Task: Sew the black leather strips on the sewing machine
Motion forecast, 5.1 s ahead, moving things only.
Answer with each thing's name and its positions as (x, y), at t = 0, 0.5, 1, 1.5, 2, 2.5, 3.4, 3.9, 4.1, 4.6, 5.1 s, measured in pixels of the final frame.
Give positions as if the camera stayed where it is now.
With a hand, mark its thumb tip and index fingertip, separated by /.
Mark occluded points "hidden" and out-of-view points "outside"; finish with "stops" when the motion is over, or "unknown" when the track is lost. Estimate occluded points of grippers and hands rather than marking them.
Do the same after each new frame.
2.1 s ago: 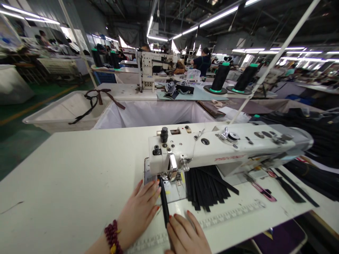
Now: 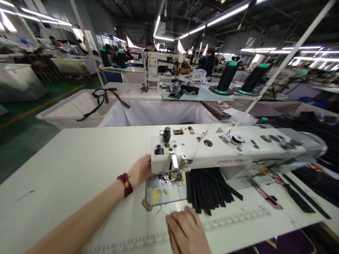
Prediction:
black leather strip: hidden (122, 164) (117, 231) (162, 210) (163, 202) (164, 202) (164, 191) (163, 185) (162, 182) (161, 181) (147, 177)
right hand: (175, 227)/(167, 218) (163, 224)/(156, 211) outside (166, 245)/(160, 239) (165, 236)/(159, 231) (169, 237)/(164, 229) (162, 225)/(164, 216) (166, 201)/(161, 196) (166, 194)/(161, 190) (178, 201)/(171, 193) (239, 200)/(235, 194)

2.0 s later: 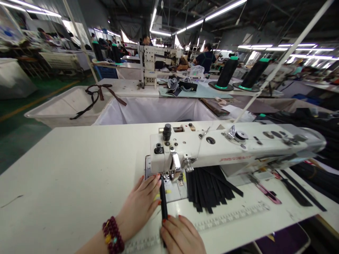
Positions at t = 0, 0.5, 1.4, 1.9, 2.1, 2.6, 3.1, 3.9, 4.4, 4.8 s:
black leather strip: (164, 202) (165, 203) (164, 191) (163, 184) (162, 181) (161, 181) (146, 177) (131, 177) stops
black leather strip: (227, 183) (227, 183) (227, 183) (227, 183) (227, 183) (227, 183) (226, 182) (238, 186) (163, 208) (164, 200)
left hand: (158, 199)/(164, 182) (158, 198)/(164, 183) (159, 191)/(160, 184) (160, 191)/(160, 185) (159, 189)/(159, 187) (156, 184)/(158, 183) (140, 181)/(152, 176) (155, 188)/(160, 178) (153, 206)/(162, 193) (158, 198)/(162, 185)
right hand: (166, 236)/(160, 232) (171, 239)/(165, 230) (163, 226)/(165, 217) (167, 201)/(162, 196) (166, 194)/(161, 190) (179, 201)/(171, 193) (240, 197)/(236, 191) (258, 209)/(253, 199) (169, 241)/(165, 238) (172, 234)/(164, 223)

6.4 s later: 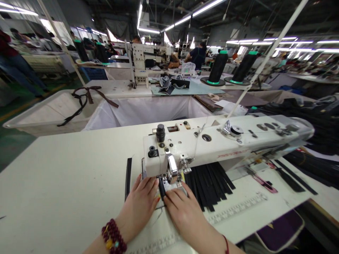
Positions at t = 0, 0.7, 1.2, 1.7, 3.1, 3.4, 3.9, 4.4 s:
black leather strip: (162, 189) (161, 188) (151, 179) (141, 171) (165, 211) (166, 215) (164, 202) (162, 189)
right hand: (169, 202)/(163, 200) (168, 187)/(161, 184) (181, 227)/(173, 222) (183, 229)/(174, 224) (173, 243)/(165, 232) outside/(170, 246) (174, 234)/(167, 225) (162, 218)/(161, 203)

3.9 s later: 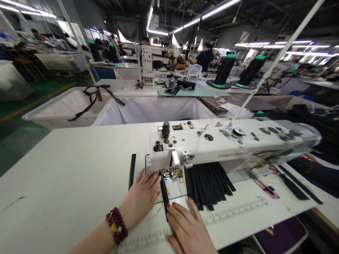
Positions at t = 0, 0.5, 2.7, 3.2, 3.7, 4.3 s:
black leather strip: (165, 196) (164, 184) (127, 176) stops
black leather strip: hidden hidden (164, 208) (164, 199) (165, 200) (164, 193)
left hand: (159, 190)/(162, 181) (158, 187)/(160, 181) (152, 199)/(161, 189) (155, 196)/(162, 185) (159, 196)/(162, 185) (159, 192)/(162, 182)
right hand: (173, 227)/(167, 218) (162, 211)/(162, 198) (176, 243)/(167, 239) (171, 228)/(164, 222) (169, 236)/(165, 226) (167, 221)/(164, 215)

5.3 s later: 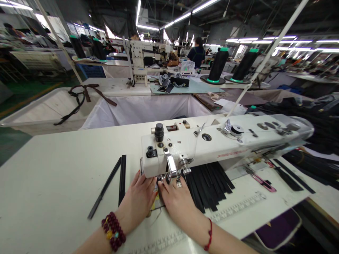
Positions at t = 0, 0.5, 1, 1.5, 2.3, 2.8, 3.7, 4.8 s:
black leather strip: (159, 185) (150, 179) (139, 173) (129, 166) (164, 213) (164, 211) (163, 200) (159, 185)
left hand: (156, 189)/(159, 183) (157, 190)/(157, 185) (152, 176)/(157, 174) (124, 170)/(129, 173) (156, 208)/(160, 191) (159, 203)/(161, 188) (158, 199)/(158, 185) (154, 190)/(157, 186)
right hand: (164, 188)/(158, 182) (169, 212)/(163, 205) (173, 227)/(165, 220) (174, 229)/(165, 222) (173, 238)/(163, 231) (174, 237)/(162, 226) (164, 231)/(163, 219) (163, 192)/(159, 189)

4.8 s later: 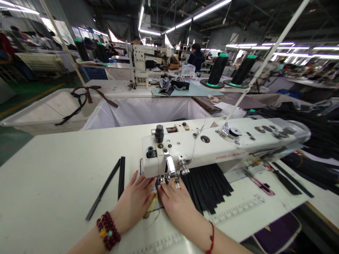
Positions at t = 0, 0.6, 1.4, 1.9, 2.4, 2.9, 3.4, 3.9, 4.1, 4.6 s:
black leather strip: (158, 186) (134, 178) (127, 179) stops
black leather strip: hidden (184, 183) (172, 198) (162, 209) (163, 207) (162, 208) (160, 198) (159, 189) (158, 186) hidden
left hand: (153, 192)/(156, 187) (135, 185)/(142, 180) (146, 208)/(156, 197) (155, 207)/(159, 192) (156, 199)/(158, 186) (156, 208)/(160, 194) (156, 199)/(159, 186) (155, 195)/(156, 188) stops
right hand: (162, 193)/(158, 190) (188, 191)/(189, 194) unknown

